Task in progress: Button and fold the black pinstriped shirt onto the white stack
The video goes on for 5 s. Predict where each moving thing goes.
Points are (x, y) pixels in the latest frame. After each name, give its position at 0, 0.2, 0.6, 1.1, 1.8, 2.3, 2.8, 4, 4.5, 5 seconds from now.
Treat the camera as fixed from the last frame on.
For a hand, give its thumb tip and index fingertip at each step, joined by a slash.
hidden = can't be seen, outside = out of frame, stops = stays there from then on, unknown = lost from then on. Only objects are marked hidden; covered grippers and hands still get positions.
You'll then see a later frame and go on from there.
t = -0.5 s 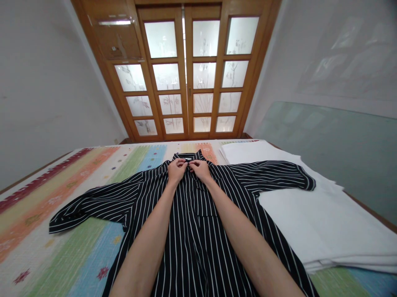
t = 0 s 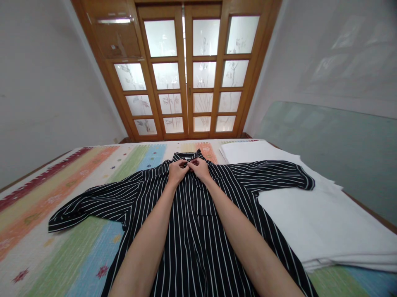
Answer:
left hand: (189, 166)/(189, 163) (190, 165)/(187, 162) (190, 167)/(185, 164) (190, 167)/(183, 165) (188, 166)/(181, 163) (180, 164)/(184, 159) (176, 165)/(180, 160) (176, 163)/(171, 155) unknown
right hand: (188, 163)/(189, 164) (188, 163)/(188, 161) (190, 164)/(189, 163) (189, 163)/(189, 163) (190, 164)/(190, 160) (194, 165)/(189, 153) (198, 161)/(197, 151) unknown

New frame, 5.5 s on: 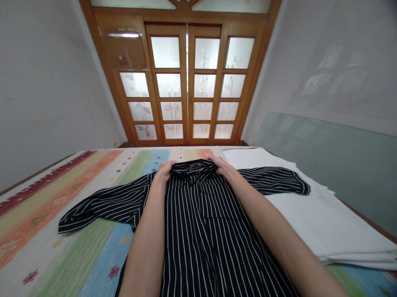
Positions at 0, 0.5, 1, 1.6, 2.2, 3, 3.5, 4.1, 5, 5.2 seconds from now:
left hand: (178, 160)/(177, 161) (178, 162)/(176, 163) (175, 163)/(173, 159) (181, 171)/(180, 168) (188, 181)/(188, 176) (187, 176)/(186, 169) (185, 178)/(179, 172) (168, 179)/(158, 174) (156, 172)/(154, 173) (155, 171)/(153, 174)

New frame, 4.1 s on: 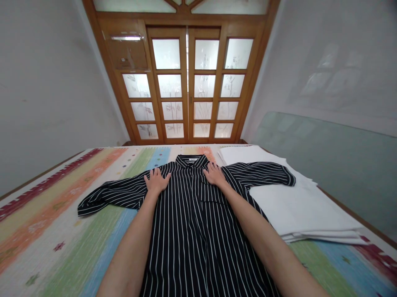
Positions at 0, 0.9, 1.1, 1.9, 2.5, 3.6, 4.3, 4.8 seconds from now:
left hand: (169, 173)/(160, 169) (158, 167)/(156, 168) (157, 167)/(155, 169) (155, 167)/(154, 170) (154, 168)/(154, 170) (154, 168)/(154, 170) (155, 168)/(154, 169) (175, 161)/(175, 162)
right hand: (204, 170)/(208, 164) (217, 166)/(223, 165) unknown

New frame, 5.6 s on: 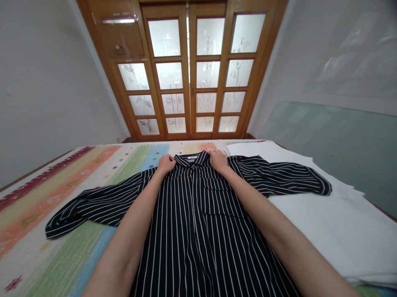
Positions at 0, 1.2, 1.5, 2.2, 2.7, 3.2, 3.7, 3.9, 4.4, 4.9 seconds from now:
left hand: (173, 161)/(174, 162) (181, 169)/(179, 166) (186, 176)/(187, 177) (187, 180)/(190, 177) (192, 179)/(192, 177) (190, 179)/(191, 177) (190, 179)/(194, 178) (191, 178)/(193, 177) stops
right hand: (213, 156)/(209, 156) (207, 165)/(208, 162) (196, 171)/(195, 170) (190, 179)/(195, 176) (199, 176)/(197, 179) (194, 180)/(195, 181) (195, 175)/(195, 175) (196, 172)/(194, 175) (196, 174)/(194, 178) (196, 176)/(195, 180)

